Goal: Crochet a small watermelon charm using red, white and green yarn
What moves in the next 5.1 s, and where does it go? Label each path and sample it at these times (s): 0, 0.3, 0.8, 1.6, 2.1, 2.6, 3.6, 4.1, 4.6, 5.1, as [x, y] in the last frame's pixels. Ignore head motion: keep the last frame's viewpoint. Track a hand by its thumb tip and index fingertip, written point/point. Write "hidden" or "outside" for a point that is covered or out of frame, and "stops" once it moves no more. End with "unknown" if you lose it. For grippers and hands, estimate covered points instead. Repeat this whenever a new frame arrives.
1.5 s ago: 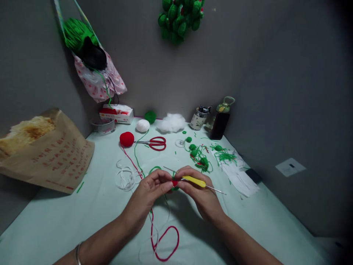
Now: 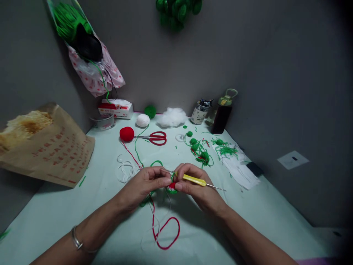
yellow-handled crochet hook: [194, 180] [195, 179] [193, 182] [192, 184] [197, 180] [211, 192] [215, 229] [212, 223] [212, 246] [214, 249]
small crocheted watermelon piece: [173, 185] [173, 185] [171, 187] [170, 190] [174, 189] [183, 205] [185, 221] [182, 220] [183, 229] [181, 232]
left hand: [174, 181]/[171, 181] [172, 176]/[170, 180] [175, 180]/[172, 181] [175, 182]/[173, 184] [172, 177]/[167, 178] [177, 196]/[175, 176] [177, 224]/[178, 219] [181, 225]/[178, 216] [176, 226]/[179, 230] [184, 233]/[171, 230]
right hand: [175, 188]/[180, 182] [177, 186]/[182, 180] [173, 186]/[179, 181] [172, 191]/[178, 185] [175, 190]/[183, 183] [188, 209]/[198, 200] [183, 236]/[190, 222] [183, 218]/[187, 216] [187, 234]/[188, 227] [184, 236]/[191, 231]

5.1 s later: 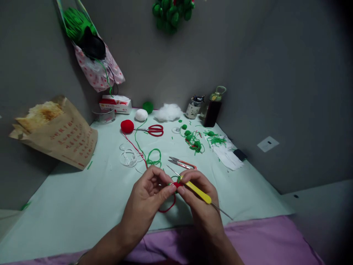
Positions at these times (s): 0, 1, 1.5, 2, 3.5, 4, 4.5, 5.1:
yellow-handled crochet hook: [199, 192] [206, 200] [202, 203] [211, 208] [223, 196] [220, 193] [217, 193] [217, 195]
small crocheted watermelon piece: [176, 185] [181, 194] [175, 190] [176, 186] [173, 189] stops
left hand: [178, 183]/[168, 184] [151, 168]/[163, 191] [181, 189]/[184, 180] [181, 186]/[181, 172] [181, 188]/[182, 176] [179, 188]/[180, 176] [179, 189]/[181, 176] [179, 189]/[182, 180]
right hand: [178, 187]/[183, 185] [183, 193]/[189, 193] [183, 191]/[183, 193] [188, 194]/[183, 187] [203, 187]/[195, 191] [199, 188]/[193, 193] [193, 186]/[190, 192] [194, 188]/[191, 193]

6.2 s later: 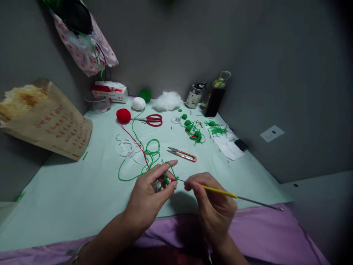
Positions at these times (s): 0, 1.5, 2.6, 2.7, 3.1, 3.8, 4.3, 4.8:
yellow-handled crochet hook: [218, 191] [217, 205] [221, 200] [220, 200] [222, 203] [220, 209] [217, 213] [199, 198]
left hand: [176, 180]/[178, 164] [177, 181]/[177, 162] [176, 179]/[173, 160] [176, 179]/[173, 160] [177, 180]/[175, 163] [177, 181]/[174, 160] [177, 180]/[171, 161] [180, 177]/[170, 155]
right hand: [192, 183]/[189, 187] [189, 187]/[184, 191] [194, 186]/[188, 187] [194, 187]/[189, 187] [194, 188]/[188, 189] [192, 190]/[186, 191] [190, 191]/[183, 189] [179, 183]/[176, 180]

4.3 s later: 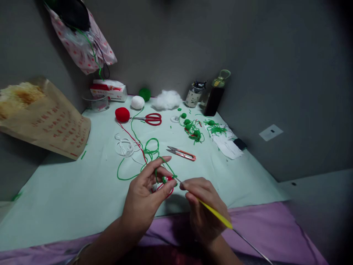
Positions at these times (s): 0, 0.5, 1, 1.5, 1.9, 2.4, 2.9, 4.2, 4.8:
yellow-handled crochet hook: [215, 213] [198, 198] [207, 191] [228, 184] [217, 200] [214, 206] [214, 211] [218, 230] [228, 227]
small crocheted watermelon piece: [169, 180] [171, 178] [180, 192] [201, 187] [181, 185] [180, 186] [174, 180] [171, 172] [173, 174]
left hand: [176, 180]/[170, 161] [179, 176]/[169, 155] [154, 150]/[159, 148] [182, 191]/[177, 191] [187, 182]/[188, 166] [184, 179]/[185, 162] [185, 180]/[182, 163] [169, 173]/[170, 157] [168, 176]/[176, 164]
right hand: [188, 191]/[181, 189] [178, 183]/[175, 180] [186, 191]/[187, 191] [211, 188]/[205, 188] [188, 190]/[185, 190] [186, 189]/[179, 185] [188, 187]/[179, 181] [195, 211]/[183, 195] [197, 206]/[182, 197]

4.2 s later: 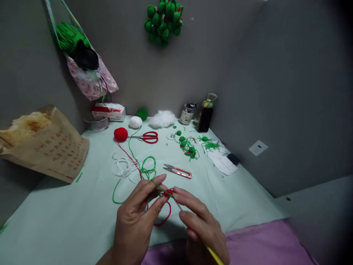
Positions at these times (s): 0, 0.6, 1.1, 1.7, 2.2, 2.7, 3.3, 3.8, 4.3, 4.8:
yellow-handled crochet hook: [212, 253] [221, 249] [189, 232] [223, 236] [220, 223] [212, 239] [206, 251] [220, 238] [222, 226] [211, 199]
small crocheted watermelon piece: [167, 194] [168, 195] [168, 196] [169, 195] [167, 195] [162, 192] [166, 202] [163, 197] [159, 197] [165, 205]
left hand: [165, 194]/[166, 179] [164, 197]/[171, 185] [169, 196]/[168, 183] [174, 192]/[169, 174] [170, 193]/[165, 172] [167, 193]/[163, 171] [174, 202]/[172, 178] [166, 199]/[168, 177] [158, 199]/[169, 187] [172, 205]/[174, 187]
right hand: [191, 234]/[178, 217] [192, 228]/[178, 219] [181, 220]/[171, 219] [190, 215]/[179, 211] [193, 210]/[181, 209] [181, 215]/[170, 213] [180, 220]/[170, 213] [187, 216]/[178, 211] [192, 213]/[182, 212] [193, 198]/[187, 199]

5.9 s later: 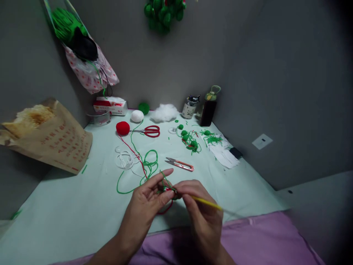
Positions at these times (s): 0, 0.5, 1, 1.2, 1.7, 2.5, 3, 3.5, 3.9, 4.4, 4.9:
yellow-handled crochet hook: [207, 202] [208, 204] [206, 193] [207, 196] [204, 199] [209, 193] [212, 187] [217, 189] [206, 195] [208, 192] [197, 234]
small crocheted watermelon piece: [171, 192] [168, 189] [174, 194] [173, 192] [171, 191] [171, 192] [168, 195] [167, 198] [172, 200] [174, 198] [167, 191]
left hand: [177, 189]/[173, 171] [173, 184]/[168, 165] [176, 189]/[173, 170] [176, 185]/[173, 170] [179, 189]/[173, 167] [177, 188]/[175, 170] [172, 184]/[170, 169] [173, 187]/[174, 174] [177, 189]/[175, 172] [172, 185]/[173, 184] [169, 179]/[165, 179]
right hand: [183, 194]/[174, 191] [185, 193]/[177, 191] [188, 187]/[181, 189] [185, 189]/[177, 188] [183, 191]/[176, 189] [187, 188]/[180, 188] [193, 185]/[185, 187] [199, 185]/[192, 187] [185, 189]/[179, 190] [188, 187]/[182, 188] [180, 204]/[172, 194]

